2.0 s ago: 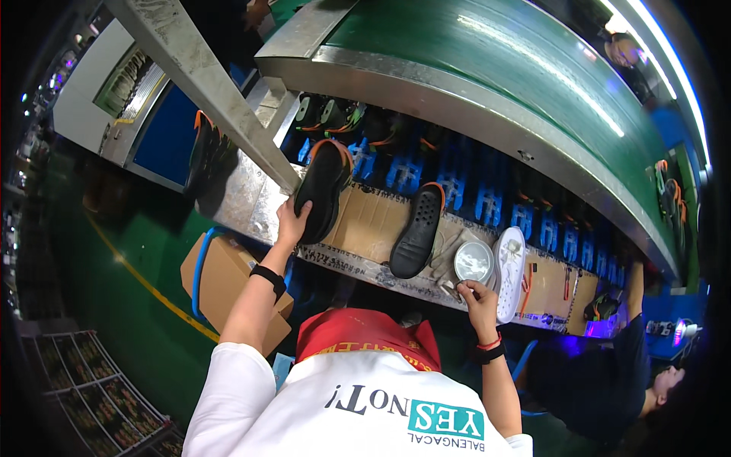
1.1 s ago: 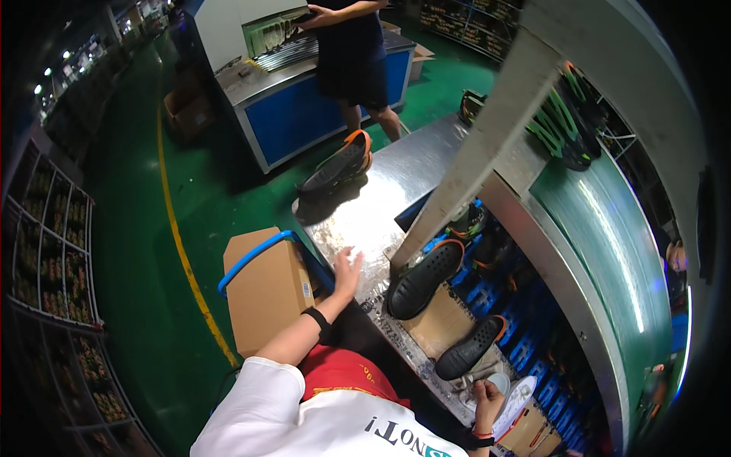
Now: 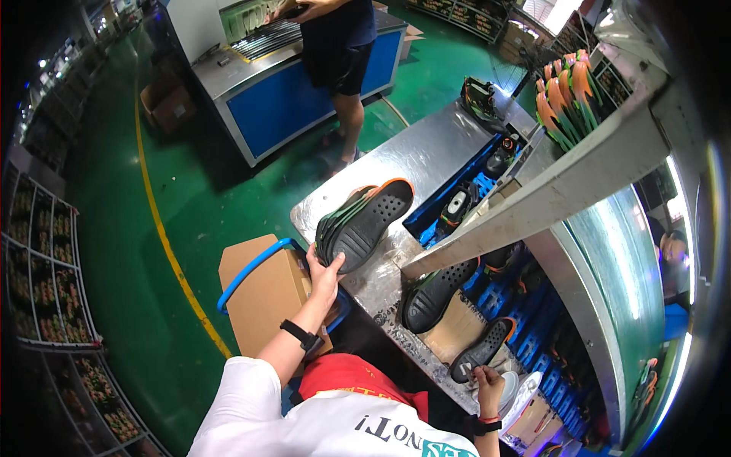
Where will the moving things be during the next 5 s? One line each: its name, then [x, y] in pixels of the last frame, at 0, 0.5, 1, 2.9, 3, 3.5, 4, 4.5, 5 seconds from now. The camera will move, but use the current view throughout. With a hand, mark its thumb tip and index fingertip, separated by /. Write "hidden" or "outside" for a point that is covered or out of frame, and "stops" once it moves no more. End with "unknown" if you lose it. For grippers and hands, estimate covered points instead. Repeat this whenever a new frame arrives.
tall stack of black soles with orange heels: [363, 225] [386, 251] [402, 272] stops
metal clip with white cloth swab: [468, 371] [472, 381] [488, 394] [515, 406] [512, 408] [528, 401] [539, 395] [553, 428] [535, 456]
black sole with orange and green sides: hidden hidden hidden [536, 359] [534, 360] [549, 369] [547, 373] [537, 396] [527, 418]
left hand: [343, 254]/[316, 242] [366, 282]/[361, 274] [388, 287]/[376, 265] [492, 418]/[536, 358] [490, 417]/[536, 361] [502, 427]/[550, 360] [499, 430]/[550, 361] [508, 431]/[529, 388] [510, 434]/[517, 417]
right hand: [478, 370]/[476, 370] [482, 381]/[480, 382] [497, 395]/[496, 393] [520, 412]/[525, 409] [518, 414]/[522, 410] [530, 408]/[538, 406] [539, 404]/[549, 401] [556, 436]/[557, 432] outside

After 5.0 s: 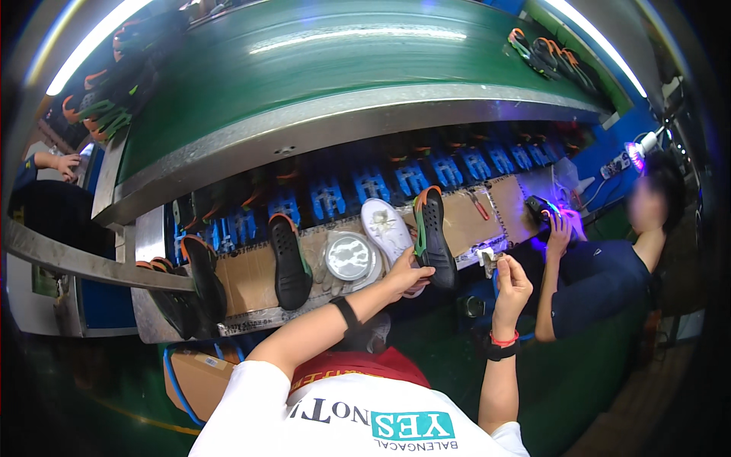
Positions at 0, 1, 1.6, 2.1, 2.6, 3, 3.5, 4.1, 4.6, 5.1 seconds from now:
metal clip with white cloth swab: [488, 260] [476, 260] [496, 276] [498, 273] [414, 283] [380, 289] [381, 289] [496, 269] [514, 279] [511, 157]
black sole with orange and green sides: [433, 238] [438, 232] [442, 228] [391, 246] [332, 318] [331, 328] [345, 318] [423, 231] [472, 218] [466, 216]
left hand: [434, 271]/[426, 247] [447, 253]/[434, 253] [449, 238]/[444, 239] [363, 260]/[395, 245] [355, 314]/[301, 246] [300, 276]/[337, 263] [349, 294]/[344, 249] [422, 278]/[406, 232] [462, 234]/[467, 232] [457, 198]/[453, 151]
right hand: [502, 261]/[499, 258] [490, 259]/[486, 256] [509, 277]/[506, 274] [513, 275]/[509, 270] [433, 278]/[432, 272] [401, 284]/[404, 277] [402, 288]/[404, 280] [511, 271]/[508, 264] [526, 280]/[522, 276] [523, 157]/[521, 154]

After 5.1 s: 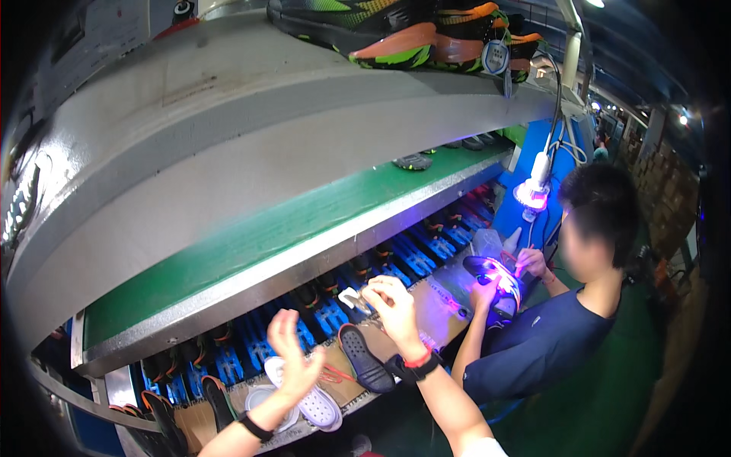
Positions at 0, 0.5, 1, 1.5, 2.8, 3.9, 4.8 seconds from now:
metal clip with white cloth swab: [353, 299] [312, 227] hidden hidden hidden hidden hidden
left hand: [317, 351]/[294, 315] [227, 279]/[204, 254] [234, 283]/[213, 268] [225, 286]/[208, 266] [223, 309]/[214, 295] [213, 294]/[202, 280] [200, 315]/[191, 301]
right hand: [366, 293]/[366, 290] [312, 214]/[316, 218] [347, 189]/[353, 179] [415, 171]/[419, 168] [427, 170]/[437, 162] [418, 162]/[426, 158] [432, 167]/[442, 167]

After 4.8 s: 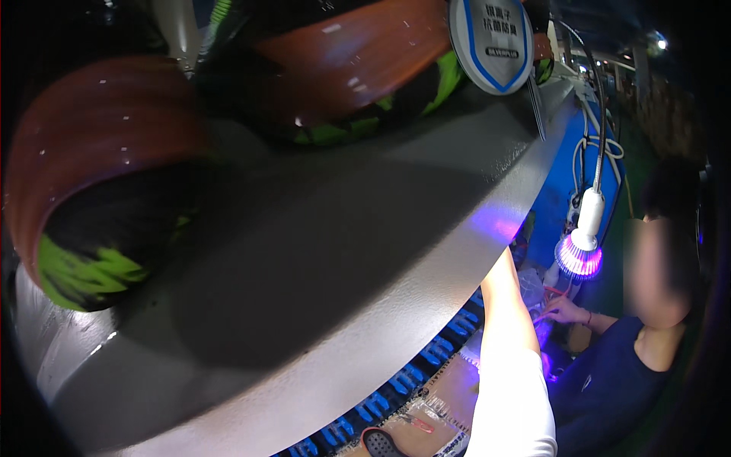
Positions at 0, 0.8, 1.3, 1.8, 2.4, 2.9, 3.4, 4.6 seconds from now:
black sole with orange and green sides: hidden hidden hidden hidden [389, 237] [433, 370] [428, 427] [411, 443]
left hand: [215, 429]/[204, 415] [190, 427]/[182, 422] [218, 422]/[213, 408] [228, 422]/[222, 409] [222, 413]/[216, 399] [224, 411]/[214, 397] outside outside
right hand: [444, 217]/[455, 212] [453, 197]/[453, 197] [472, 252]/[464, 250] [465, 197]/[466, 195] [393, 250]/[431, 216] [490, 421]/[499, 387] [460, 445]/[466, 424] outside

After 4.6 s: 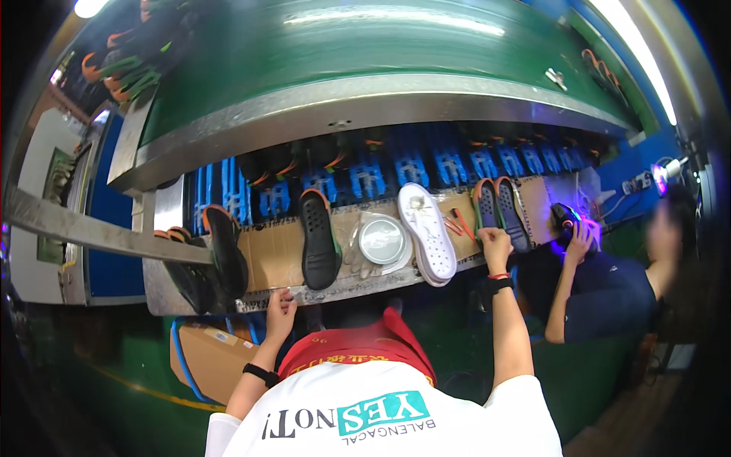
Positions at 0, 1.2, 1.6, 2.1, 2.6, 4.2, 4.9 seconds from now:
small stack of black soles with orange heels: [226, 251] [226, 251] [229, 252] [260, 243] [281, 247] hidden hidden
metal clip with white cloth swab: [556, 79] [556, 76] [557, 73] [405, 242] [384, 250] [345, 267] [347, 280]
left hand: [293, 303]/[287, 291] [313, 306]/[305, 296] [234, 286]/[221, 292] [273, 277]/[261, 276] [276, 271]/[265, 272] [336, 314]/[309, 258] [334, 319]/[306, 262]
right hand: [482, 232]/[485, 232] [559, 72]/[560, 70] [571, 72]/[568, 73] [423, 232]/[421, 227] [393, 249]/[397, 247] [370, 263]/[368, 255] [370, 273]/[368, 268]

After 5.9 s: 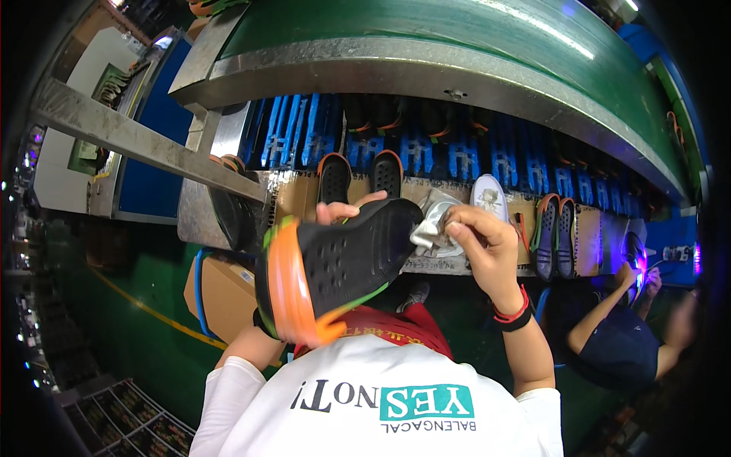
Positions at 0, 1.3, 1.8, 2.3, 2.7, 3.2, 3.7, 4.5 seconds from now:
metal clip with white cloth swab: [427, 233] [479, 251] [568, 314] [514, 285] [451, 239] [443, 239] [449, 241] [423, 257]
black sole with orange and green sides: [339, 268] [435, 203] [569, 237] [562, 226] stops
black sole with orange and green sides: [333, 183] [333, 183] [333, 183] [333, 183] [331, 202] [326, 219] [334, 226] [355, 229]
left hand: [346, 238]/[366, 214] [443, 259]/[442, 207] [561, 238]/[559, 238] [505, 231]/[506, 200] [318, 230]/[304, 217] [296, 227]/[332, 225] [372, 291]/[370, 254] [391, 297]/[395, 259]
right hand: [449, 230]/[449, 224] [506, 255]/[501, 248] [580, 321]/[572, 317] [525, 285]/[522, 282] [459, 240]/[461, 239] [448, 239]/[451, 239] [458, 239]/[459, 236] [441, 256]/[441, 250]

